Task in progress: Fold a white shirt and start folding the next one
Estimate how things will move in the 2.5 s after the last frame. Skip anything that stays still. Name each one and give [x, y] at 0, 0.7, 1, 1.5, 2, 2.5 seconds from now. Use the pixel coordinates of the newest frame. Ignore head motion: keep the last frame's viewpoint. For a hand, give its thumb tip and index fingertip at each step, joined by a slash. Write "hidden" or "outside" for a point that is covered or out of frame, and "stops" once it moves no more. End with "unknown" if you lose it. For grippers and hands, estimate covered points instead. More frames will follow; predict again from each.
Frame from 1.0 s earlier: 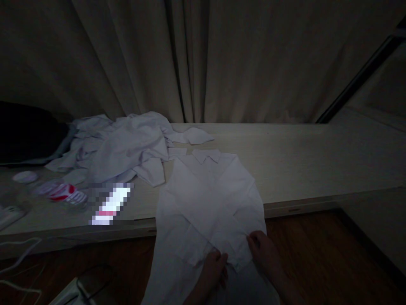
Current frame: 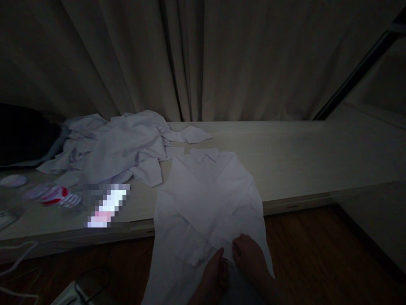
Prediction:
left hand: [224, 249]/[225, 266] [226, 243]/[228, 260] [227, 244]/[226, 257] [190, 249]/[189, 254] [178, 251]/[176, 260] [166, 217]/[167, 221]
right hand: [237, 247]/[235, 249] [238, 253]/[232, 252] [245, 251]/[242, 241] [256, 245]/[255, 248] [214, 268]/[213, 269] [253, 232]/[253, 230]

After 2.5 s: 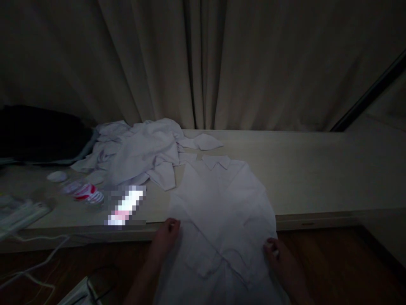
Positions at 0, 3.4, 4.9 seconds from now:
white collared shirt: [222, 233] [215, 217] [221, 221]
left hand: [178, 222]/[178, 226] [192, 173]/[184, 165] unknown
right hand: [265, 247]/[265, 245] [254, 190]/[256, 185] unknown

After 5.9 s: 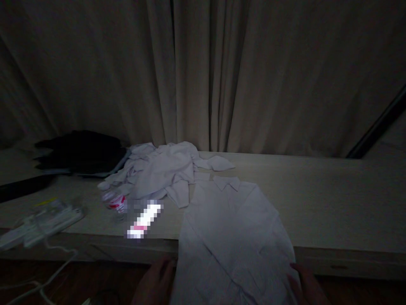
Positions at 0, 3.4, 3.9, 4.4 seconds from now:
white collared shirt: [235, 252] [250, 254] [248, 245] [246, 241]
right hand: [289, 275]/[287, 267] [186, 204]/[188, 205] [188, 204]/[190, 196] [194, 192]/[195, 186]

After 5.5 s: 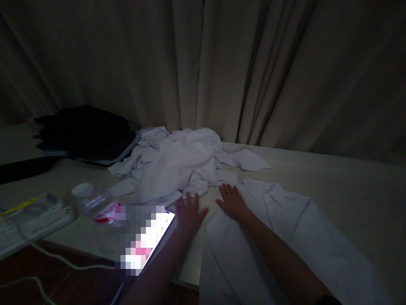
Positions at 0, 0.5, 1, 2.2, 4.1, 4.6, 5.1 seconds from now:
white collared shirt: [279, 267] [276, 260] [274, 256] [284, 264] [287, 283] [281, 272] [283, 271]
left hand: [208, 207]/[198, 193] [213, 178]/[201, 178] [200, 169]/[195, 168] [226, 244]/[220, 223] unknown
right hand: [217, 200]/[220, 187] [218, 199]/[220, 188] [220, 198]/[220, 187] [220, 199]/[221, 187] [208, 221]/[215, 204] [212, 210]/[222, 192] [223, 194]/[222, 186]

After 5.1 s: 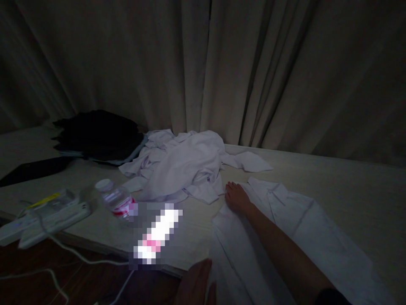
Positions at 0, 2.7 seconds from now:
white collared shirt: [285, 267] [281, 282]
right hand: [227, 194]/[226, 186] [403, 288]/[389, 277]

